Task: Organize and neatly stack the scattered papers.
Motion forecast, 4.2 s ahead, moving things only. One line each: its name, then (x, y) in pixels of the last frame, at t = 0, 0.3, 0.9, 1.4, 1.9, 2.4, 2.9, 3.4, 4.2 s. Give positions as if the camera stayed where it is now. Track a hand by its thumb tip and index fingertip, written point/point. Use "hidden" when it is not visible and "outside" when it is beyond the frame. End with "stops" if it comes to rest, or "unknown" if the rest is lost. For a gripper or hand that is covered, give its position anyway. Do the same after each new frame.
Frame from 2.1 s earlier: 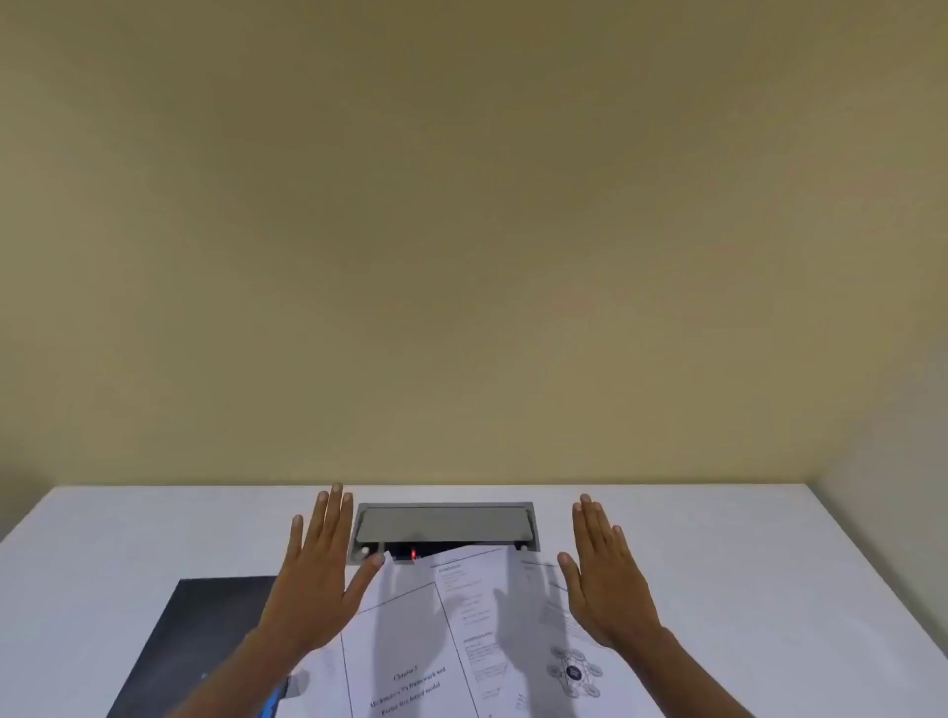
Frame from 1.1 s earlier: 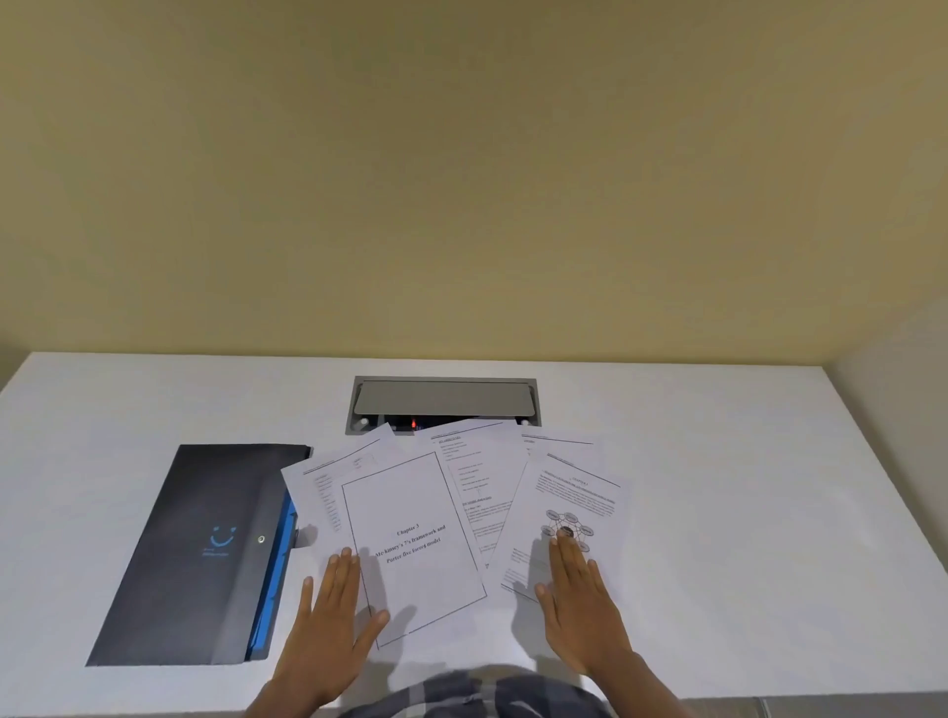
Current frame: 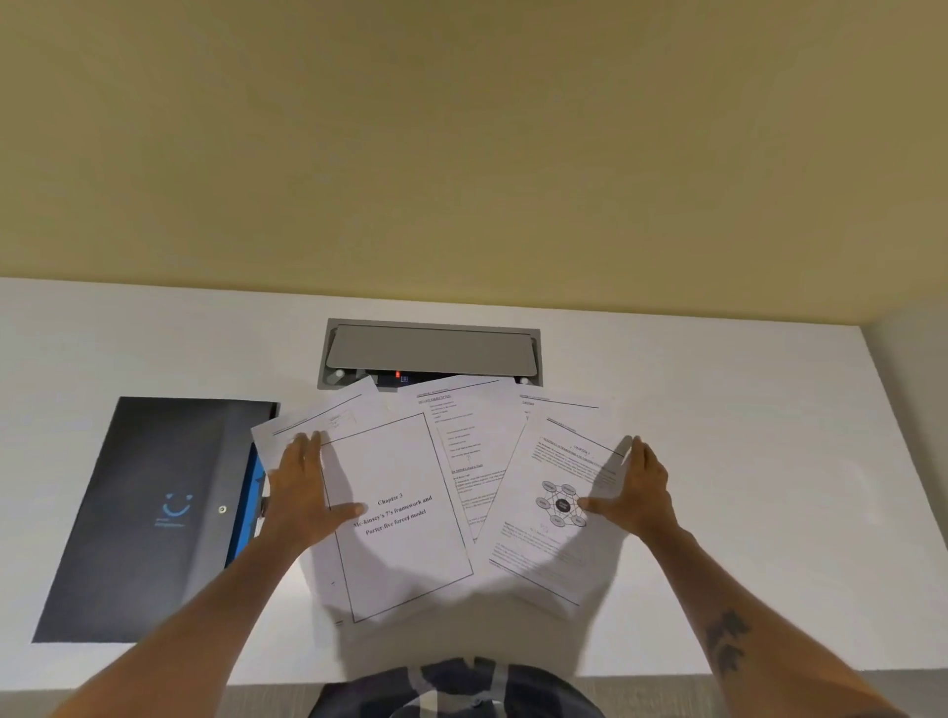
bordered Chapter 3 title page: (394, 515) (395, 515) (395, 513) (393, 518) (391, 529) (371, 567) (401, 587) (405, 616) (346, 617)
page with circular bubble diagram: (561, 506) (561, 506) (560, 511) (561, 530) (565, 549) (542, 538) (507, 555) hidden hidden
page with a table: (318, 432) (318, 432) (336, 427) (345, 424) (317, 451) stops
left hand: (367, 506)/(317, 435) (370, 513)/(329, 439) (367, 513)/(330, 446) (355, 499)/(317, 437) (346, 485)/(333, 461) (310, 482)/(312, 463) (342, 490)/(337, 481) (354, 502)/(348, 511) (280, 550)/(283, 558)
right hand: (577, 504)/(640, 443) (578, 506)/(636, 442) (584, 512)/(622, 461) (583, 528)/(628, 495) (605, 540)/(627, 568) (590, 512)/(596, 530) (517, 495)/(506, 481) (487, 530)/(469, 526) (497, 535)/(557, 515)

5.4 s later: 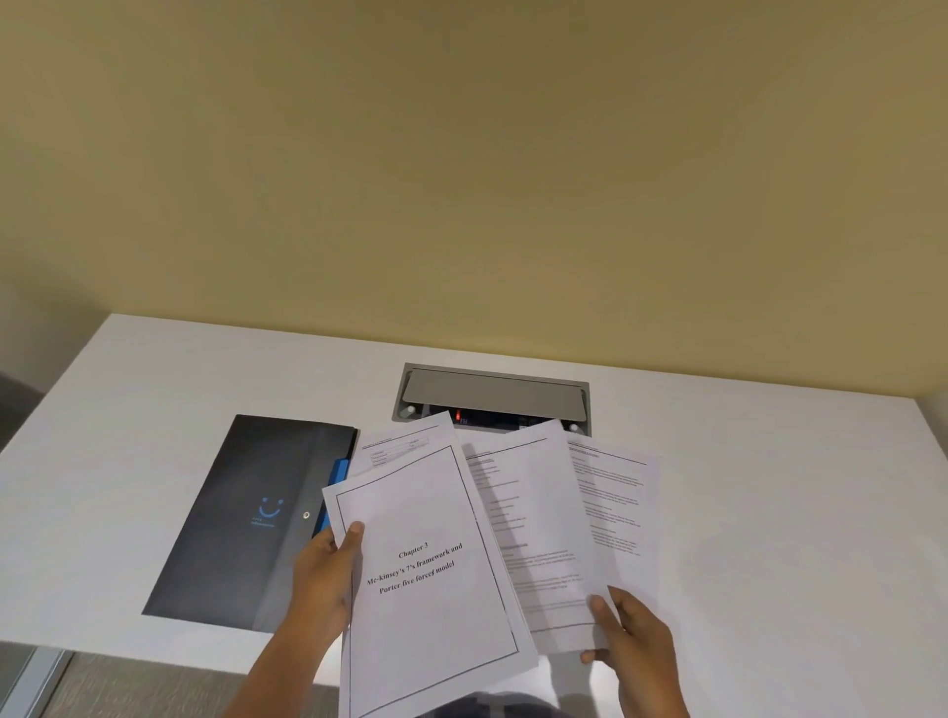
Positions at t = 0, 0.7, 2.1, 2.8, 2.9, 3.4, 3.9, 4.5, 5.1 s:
bordered Chapter 3 title page: (418, 570) (449, 581) (444, 592) (445, 592) (445, 592) (453, 583) (474, 565) (477, 590) (454, 600)
page of text paragraphs: (609, 518) (609, 518) (600, 516) (603, 522) (607, 525) (627, 539) (593, 554) hidden hidden
left hand: (361, 527)/(365, 534) (382, 526)/(384, 536) (372, 555)/(373, 554) (372, 554)/(372, 553) (371, 554)/(373, 554) (383, 543)/(385, 540) (409, 516)/(410, 515) (411, 521)/(413, 528) (393, 548)/(386, 546)
right hand: (590, 603)/(582, 596) (553, 626)/(534, 612) (609, 517)/(646, 450) (627, 536)/(667, 477) (630, 541)/(682, 483) (667, 529)/(670, 543) (621, 518)/(605, 516) (554, 536)/(533, 540) (510, 535)/(490, 547)

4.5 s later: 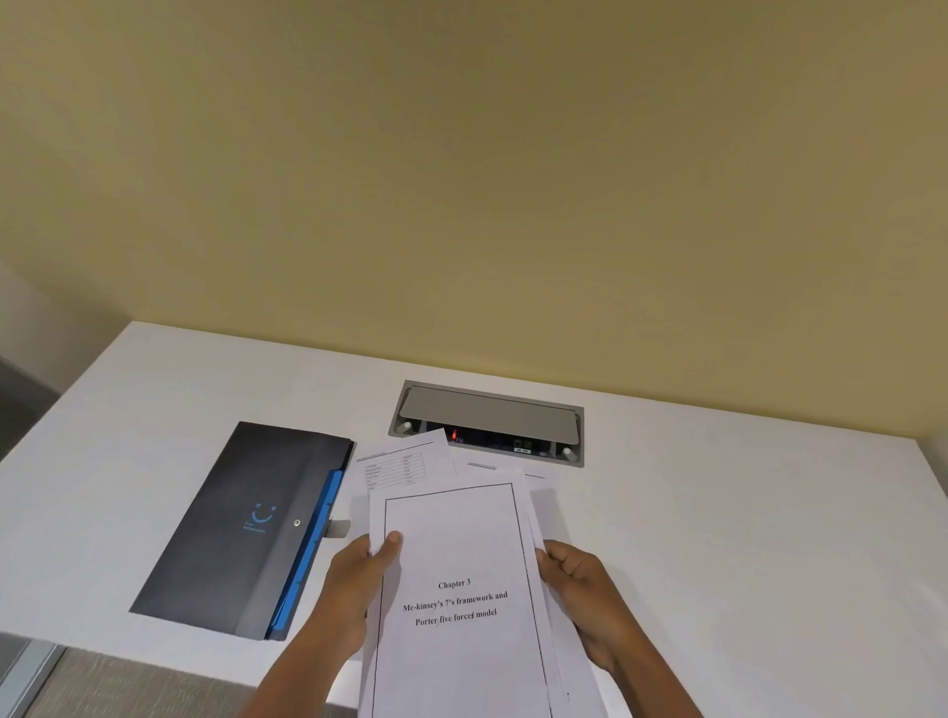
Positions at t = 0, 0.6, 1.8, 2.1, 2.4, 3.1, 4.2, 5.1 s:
bordered Chapter 3 title page: (455, 603) (431, 612) (359, 597) (368, 587) (374, 583) (421, 580) (365, 607) (336, 603)
page with three illustrations: (538, 503) (538, 503) (488, 525) (502, 538) (532, 560) (518, 559) hidden hidden
page with a table: (403, 466) (403, 466) (403, 466) (403, 466) (403, 466) (403, 466) (383, 464) (399, 478)
left hand: (394, 530)/(396, 538) (375, 556)/(370, 555) (294, 575)/(299, 571) (306, 565)/(310, 563) (315, 558)/(319, 555) (365, 528)/(370, 518) (305, 572)/(309, 562) (270, 568)/(269, 559)
right hand: (533, 552)/(512, 555) (490, 549)/(471, 560) (522, 551)/(550, 482) (553, 562)/(583, 507) (589, 574)/(596, 551) (562, 532)/(552, 519) (451, 504)/(451, 501) (423, 477)/(432, 446)

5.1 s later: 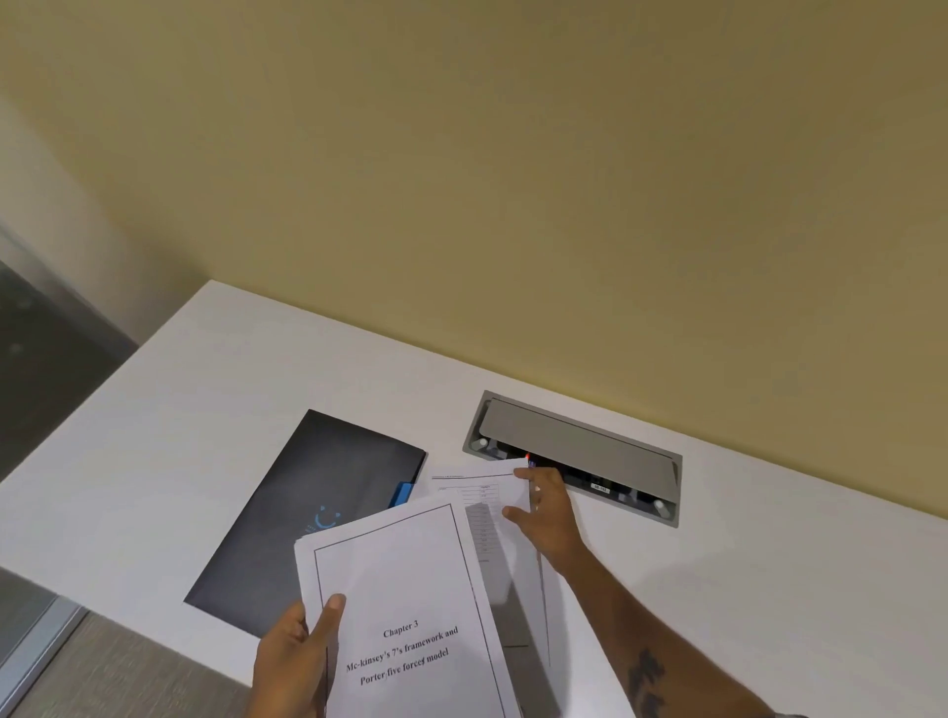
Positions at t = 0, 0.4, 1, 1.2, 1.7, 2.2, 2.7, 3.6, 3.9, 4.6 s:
bordered Chapter 3 title page: (404, 651) (427, 646) (477, 629) (487, 631) (502, 673) (457, 666) (387, 685) (415, 655) (414, 659) (393, 678)
page with a table: (493, 526) (546, 555) (692, 703) outside hidden hidden hidden hidden hidden hidden
page with two petal-shaped figures: hidden hidden hidden hidden (550, 606) (550, 606) (535, 640) (553, 662) (561, 700) (519, 660)
left hand: (337, 596)/(337, 586) (365, 587)/(368, 576) (430, 566)/(439, 560) (443, 571)/(450, 565) (444, 595)/(412, 587) (403, 625)/(397, 612) (325, 644)/(319, 628) (356, 610)/(351, 604) (358, 612)/(350, 601) (325, 639)/(326, 623)
right hand: (506, 515)/(517, 479) (557, 536)/(552, 500) (604, 562)/(606, 518) (591, 574)/(590, 529) (567, 595)/(562, 553) (557, 575)/(573, 530) (522, 597)/(568, 505) (569, 605)/(558, 583) (509, 635)/(527, 551) (491, 620)/(486, 524)

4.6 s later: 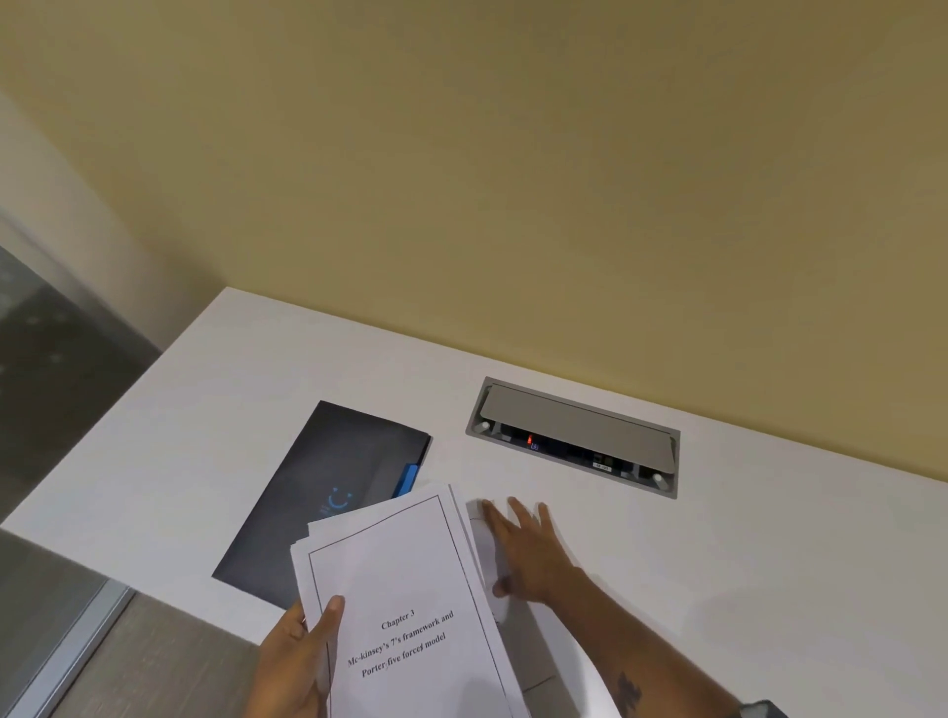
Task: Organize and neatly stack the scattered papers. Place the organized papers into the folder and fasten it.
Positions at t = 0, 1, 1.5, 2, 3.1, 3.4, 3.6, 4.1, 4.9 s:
bordered Chapter 3 title page: (403, 638) (480, 616) (516, 627) (543, 590) (560, 570) (556, 574) (554, 573) (558, 625) (551, 642)
page with two petal-shaped figures: (504, 592) (622, 630) hidden hidden hidden hidden hidden hidden hidden
left hand: (339, 603)/(340, 590) (424, 563)/(429, 551) (453, 569)/(446, 565) (481, 531)/(481, 522) (504, 569)/(487, 528) (502, 575)/(486, 533) (502, 574)/(486, 535) (404, 558)/(407, 539) (360, 559)/(349, 509)
right hand: (495, 587)/(488, 499) (580, 580)/(568, 574) (572, 594)/(557, 580) (595, 580)/(594, 551) (601, 601)/(607, 575) (592, 602)/(604, 580) (588, 602)/(601, 578) (591, 641)/(596, 629) (590, 670)/(593, 659)

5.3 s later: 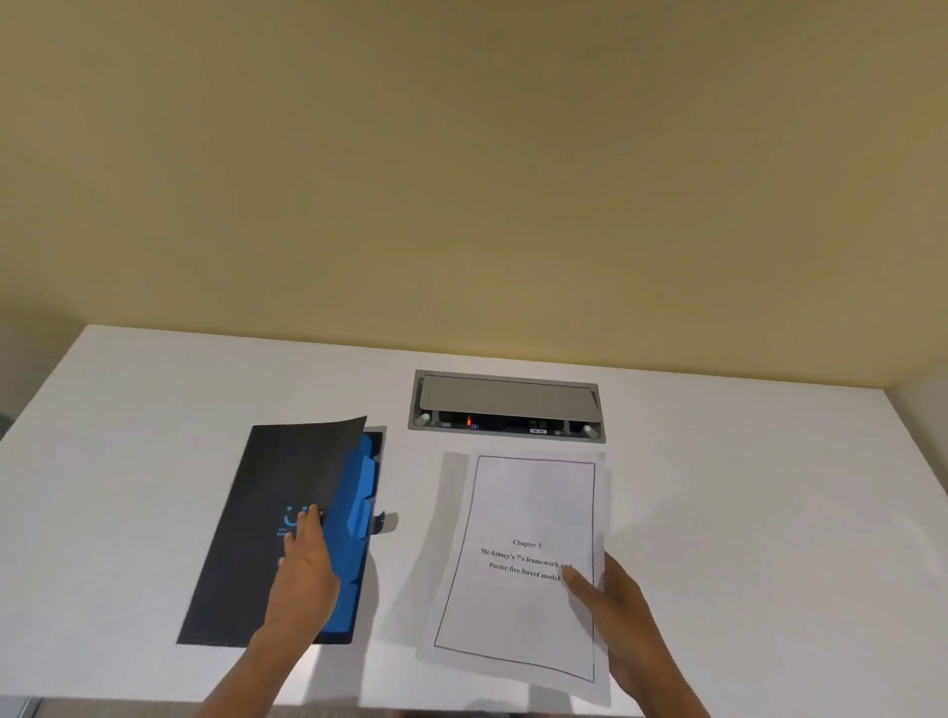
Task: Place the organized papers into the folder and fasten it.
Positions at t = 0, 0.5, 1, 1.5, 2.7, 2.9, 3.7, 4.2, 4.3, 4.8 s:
black and blue smiley folder: (280, 530) (371, 529) (408, 545) (408, 545) (425, 553) stops
bordered Chapter 3 title page: (523, 561) (510, 536) (497, 510) (478, 511) hidden hidden hidden hidden hidden hidden
left hand: (320, 569)/(309, 513) (388, 554)/(374, 503) (430, 555)/(412, 509) (434, 550)/(419, 514) (491, 566)/(469, 540) (483, 571)/(459, 533) (466, 589)/(441, 538) (465, 596)/(442, 545) (465, 594)/(442, 544) (361, 566)/(364, 547)
right hand: (564, 572)/(560, 549) (551, 509)/(541, 489) (530, 483)/(522, 466) (504, 490)/(507, 477) (492, 537)/(489, 533) (528, 566)/(516, 555) (477, 536)/(480, 541) (471, 529)/(472, 534) (471, 527)/(472, 533) (478, 552)/(498, 526)

